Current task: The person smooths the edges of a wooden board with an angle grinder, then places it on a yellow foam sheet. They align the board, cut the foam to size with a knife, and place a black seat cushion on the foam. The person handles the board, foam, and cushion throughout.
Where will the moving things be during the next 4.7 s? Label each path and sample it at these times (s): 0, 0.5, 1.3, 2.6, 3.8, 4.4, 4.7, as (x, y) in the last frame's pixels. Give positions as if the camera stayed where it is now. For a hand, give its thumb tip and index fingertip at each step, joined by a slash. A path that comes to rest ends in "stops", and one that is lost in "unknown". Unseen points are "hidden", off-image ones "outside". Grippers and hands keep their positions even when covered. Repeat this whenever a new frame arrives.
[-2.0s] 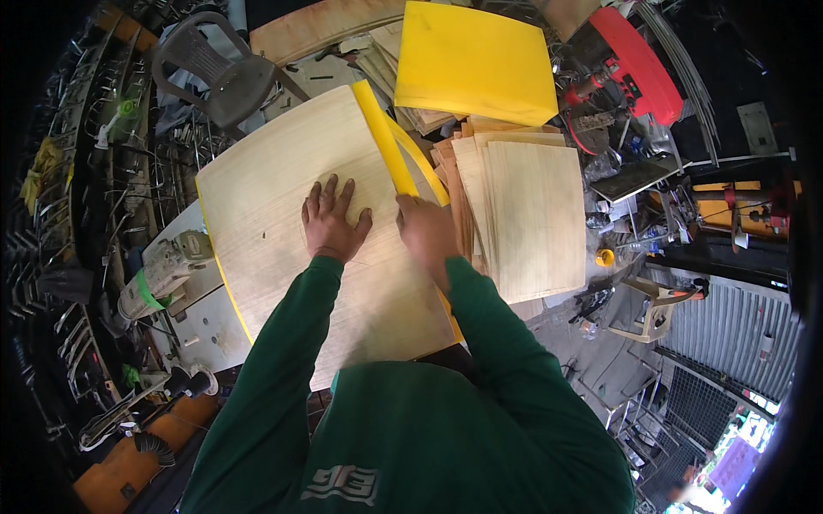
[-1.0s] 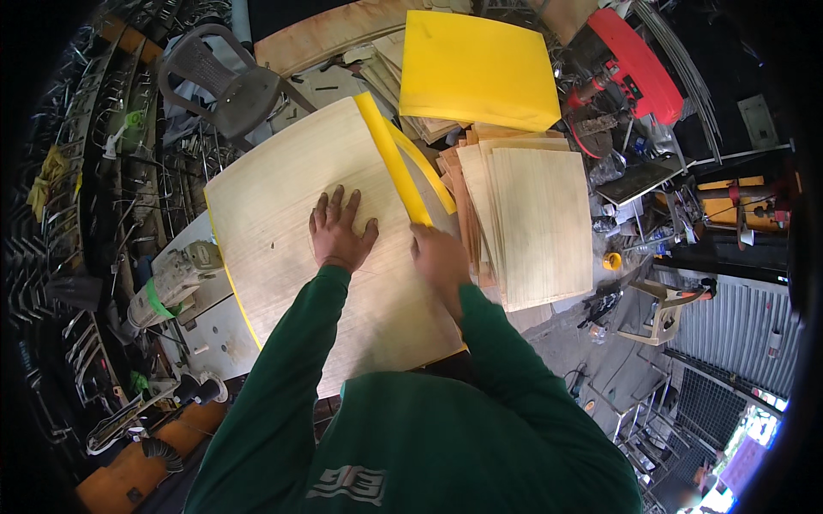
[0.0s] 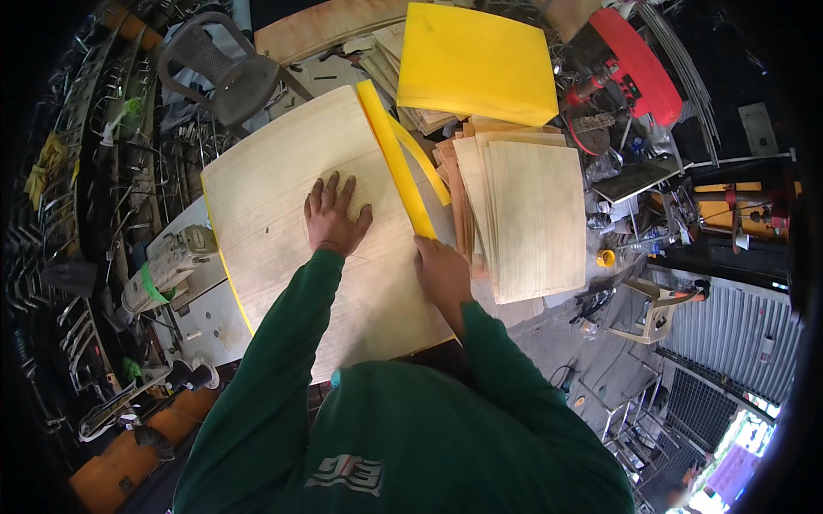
left hand: (366, 208)/(352, 178) (366, 208)/(352, 177) (365, 206)/(352, 177) (361, 200)/(350, 173) (354, 194)/(344, 168) (350, 191)/(340, 164) unknown
right hand: (418, 251)/(419, 238) (419, 252)/(421, 239) (434, 289)/(434, 273) (448, 329)/(449, 313) (461, 374)/(463, 360) (459, 371)/(458, 356) (460, 382)/(460, 367)

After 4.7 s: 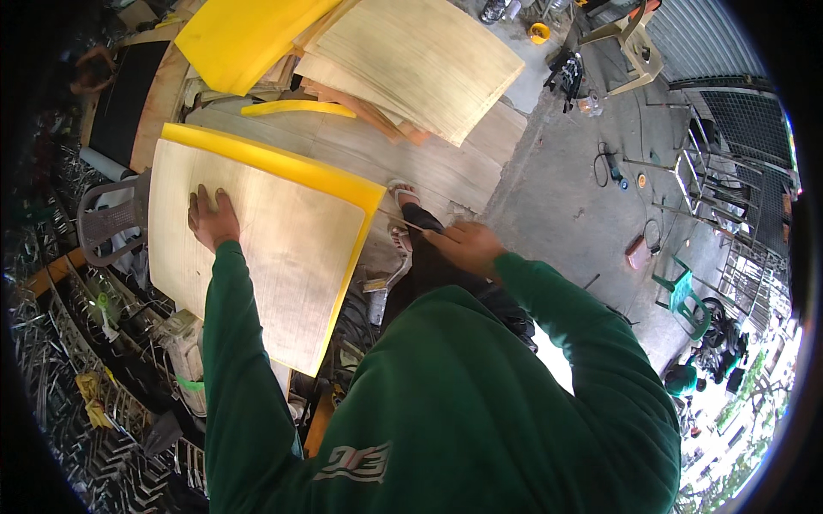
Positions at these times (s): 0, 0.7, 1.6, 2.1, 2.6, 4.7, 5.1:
right hand: (447, 248)/(429, 234) (429, 239)/(413, 224) (246, 155)/(236, 146) (207, 148)/(207, 141) (229, 150)/(232, 146) (377, 213)/(367, 201) (396, 219)/(382, 204)

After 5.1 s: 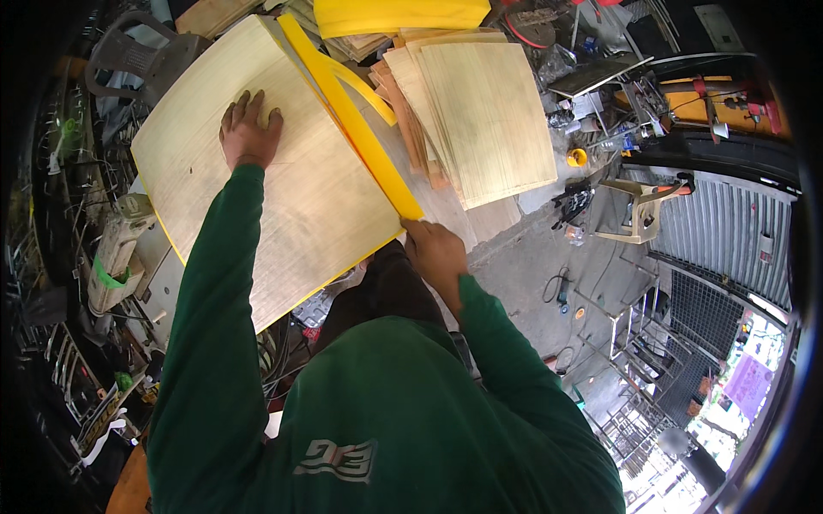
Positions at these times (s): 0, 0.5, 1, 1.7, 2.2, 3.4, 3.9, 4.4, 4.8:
wide yellow foam strip: (352, 121) (352, 121) (352, 121) (352, 121) (373, 168) (475, 142) outside stops
long thin cutting blade: hidden hidden hidden (427, 188) hidden (518, 310) (540, 244) (578, 147) (506, 47)
left hand: (274, 112)/(260, 92) (271, 110)/(258, 90) (269, 110)/(257, 89) (265, 110)/(255, 89) (396, 174)/(410, 161) (459, 162)/(479, 130) (306, 175)/(273, 157) (256, 165)/(228, 172) (185, 138)/(162, 160)
right hand: (414, 246)/(411, 227) (415, 253)/(413, 238) (416, 263)/(415, 244) (430, 240)/(435, 225) (439, 308)/(442, 299) (506, 339)/(504, 344) (540, 270)/(544, 272) (597, 189)/(593, 173) (588, 122)/(584, 125)

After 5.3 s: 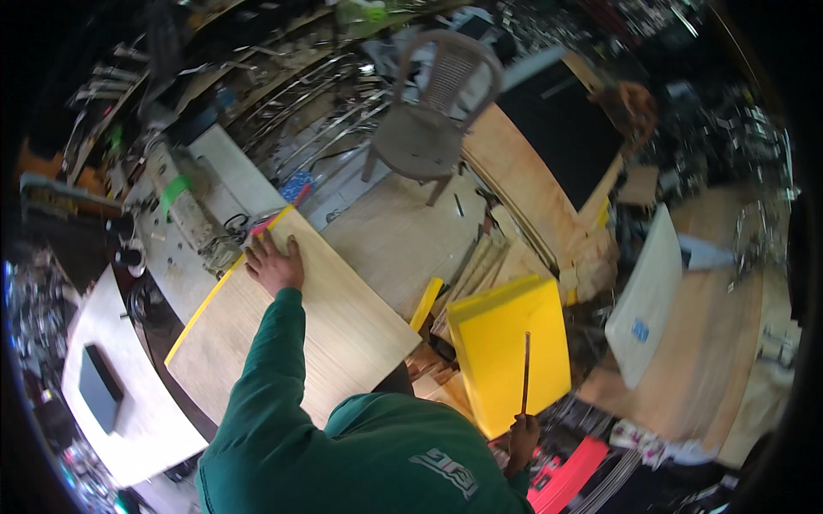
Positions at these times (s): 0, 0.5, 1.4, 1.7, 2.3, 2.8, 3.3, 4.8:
plywood board backed with yellow foam: (298, 324) (298, 324) (298, 324) (284, 345) (304, 356) (302, 357) (304, 353) (309, 351)
long thin cutting blade: (526, 373) (374, 196) hidden hidden (230, 163) stops
left hand: (291, 239)/(261, 230) (302, 237)/(271, 227) (298, 320)/(278, 350) (355, 384)/(355, 389) (376, 399)/(375, 418) (372, 399)/(372, 420) (368, 394)/(370, 416) (367, 411)/(366, 413)
right hand: (522, 415)/(516, 418) (425, 233)/(420, 231) (261, 215)/(262, 208) (256, 266)/(260, 258) (298, 287)/(276, 262) (284, 278)/(280, 264) (280, 270)/(275, 259) (269, 268)/(264, 261)

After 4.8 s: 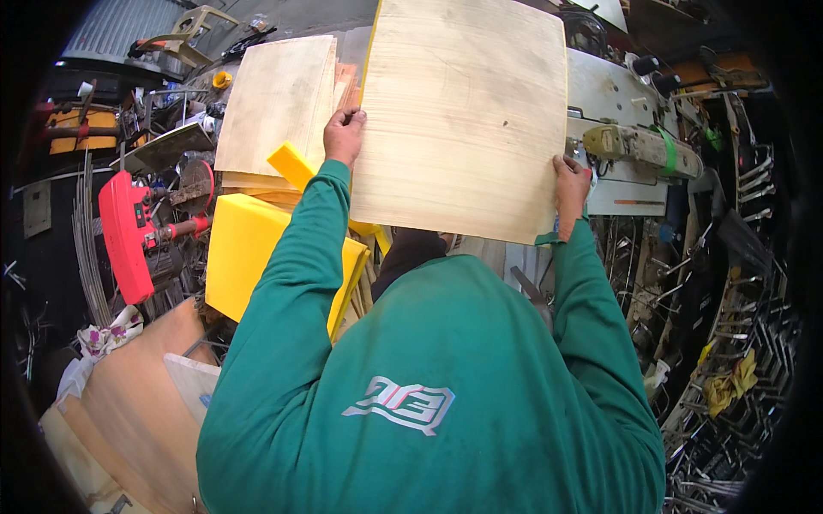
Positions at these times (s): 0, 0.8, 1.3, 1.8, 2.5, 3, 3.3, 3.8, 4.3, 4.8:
plywood board backed with yellow foam: (460, 116) (465, 110) (467, 103) (462, 0) (447, 40) (446, 57) (441, 67) (434, 99) (426, 94) (433, 97)
left hand: (364, 113)/(361, 110) (356, 111)/(354, 110) (370, 84)/(381, 81) (338, 55)/(364, 51) (370, 106)/(394, 90) (231, 146)/(270, 134) (265, 133)/(281, 137) (322, 195)/(324, 191) (314, 187)/(322, 187) (306, 189)/(316, 186)
right hand: (555, 156)/(559, 156) (546, 154)/(550, 155) (558, 139)/(538, 134) (555, 17)/(562, 16) (513, 84)/(498, 41) (431, 106)/(428, 84) (427, 135)/(424, 114) (471, 187)/(484, 155) (560, 144)/(549, 149) (550, 143)/(549, 144)

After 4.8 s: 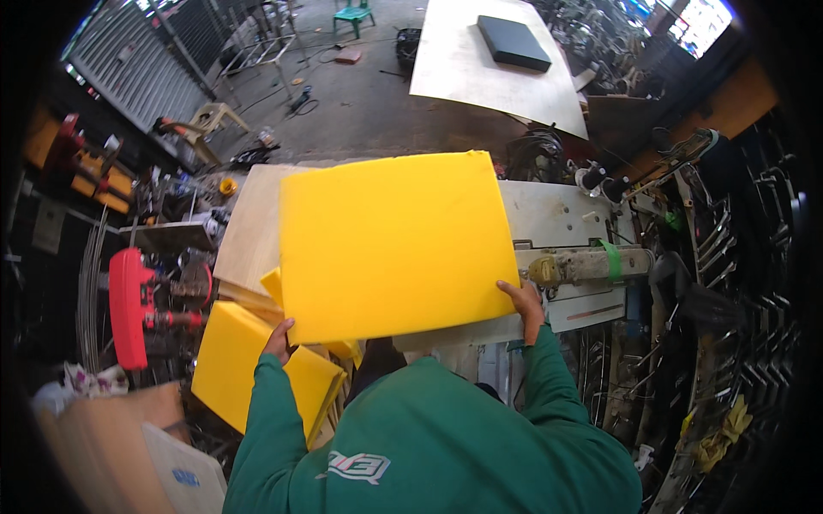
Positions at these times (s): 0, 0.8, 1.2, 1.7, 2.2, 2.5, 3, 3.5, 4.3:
plywood board backed with yellow foam: (396, 247) (392, 242) (388, 241) (392, 244) (397, 247) (402, 249) (398, 246) (398, 263) (393, 281)
left hand: (291, 316)/(299, 313) (293, 185)/(299, 196) (286, 230)/(299, 236) (296, 310)/(306, 314) (289, 307)/(298, 307) (289, 308)/(297, 311) (287, 307)/(296, 309) (278, 315)/(286, 315) (297, 336)/(303, 332)
right hand: (500, 278)/(502, 278) (481, 152)/(476, 169) (499, 169)/(491, 186) (513, 268)/(506, 274) (503, 268)/(502, 273) (498, 272)/(498, 277) (498, 271)/(500, 274) (491, 314)/(494, 321) (513, 329)/(505, 323)

